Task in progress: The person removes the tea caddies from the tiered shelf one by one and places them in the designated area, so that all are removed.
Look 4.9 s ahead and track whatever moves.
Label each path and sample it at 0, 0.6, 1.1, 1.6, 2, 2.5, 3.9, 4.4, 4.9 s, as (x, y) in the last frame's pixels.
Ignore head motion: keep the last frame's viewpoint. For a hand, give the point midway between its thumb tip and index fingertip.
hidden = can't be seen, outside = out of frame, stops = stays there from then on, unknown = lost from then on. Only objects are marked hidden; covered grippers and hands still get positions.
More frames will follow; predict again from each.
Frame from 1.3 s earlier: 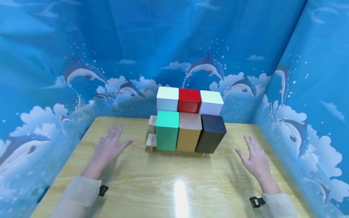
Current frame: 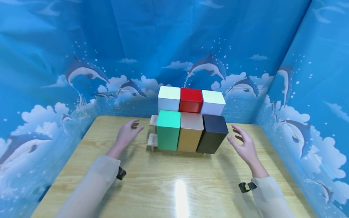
black tea caddy: (213, 134) (213, 134) (213, 134) (213, 134) (212, 135) (215, 145) (198, 173) (188, 174) (171, 171)
left hand: (141, 122) (147, 119) (151, 118) stops
right hand: (230, 131) (223, 128) (220, 127) (220, 126) (221, 128) (227, 138) (208, 167) (197, 167) (177, 167)

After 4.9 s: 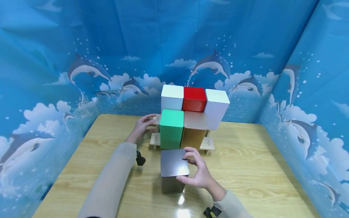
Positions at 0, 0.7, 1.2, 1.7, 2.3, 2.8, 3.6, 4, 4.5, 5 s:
black tea caddy: (174, 171) (161, 164) (157, 162) stops
right hand: (180, 167) (167, 162) (162, 160) (171, 156) (190, 154) (202, 148) (206, 130) (203, 126) (201, 126) (202, 132)

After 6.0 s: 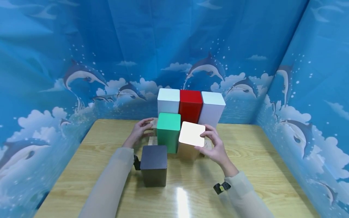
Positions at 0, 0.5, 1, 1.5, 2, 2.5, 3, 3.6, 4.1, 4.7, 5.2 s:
gold tea caddy: (191, 142) (192, 147) (194, 154) (189, 161) (183, 164) (180, 164) stops
right hand: (198, 142) (200, 145) (203, 152) (198, 158) (191, 160) (188, 162) (188, 164) (194, 157) (195, 144) (184, 128) (177, 126)

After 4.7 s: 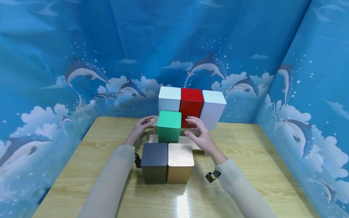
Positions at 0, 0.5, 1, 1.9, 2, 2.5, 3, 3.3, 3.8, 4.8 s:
green tea caddy: (169, 130) (169, 130) (169, 129) (169, 131) (169, 131) (169, 132) (170, 131) (175, 130) (184, 130) (199, 138)
right hand: (185, 126) (178, 125) (176, 126) (175, 129) (175, 129) (175, 129) (177, 129) (183, 128) (192, 128) (209, 135)

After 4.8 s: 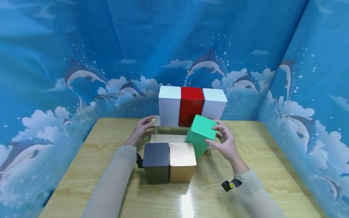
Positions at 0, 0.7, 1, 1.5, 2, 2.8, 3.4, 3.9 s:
green tea caddy: (201, 137) (212, 145) (213, 152) (212, 160) (211, 164) (208, 164) stops
right hand: (210, 134) (223, 146) (225, 152) (222, 158) (221, 161) (217, 163) (225, 157) (227, 157)

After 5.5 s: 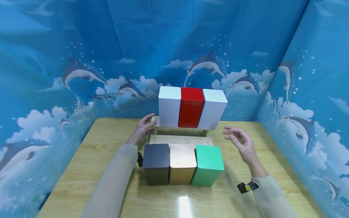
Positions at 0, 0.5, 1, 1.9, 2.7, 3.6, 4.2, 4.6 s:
white tea caddy: (214, 109) (214, 109) (214, 109) (214, 110) (220, 113) (233, 124) (237, 138) (238, 147)
right hand: (229, 134) (232, 115) (225, 101) (218, 98) (228, 103) (244, 119) (249, 133) (247, 144)

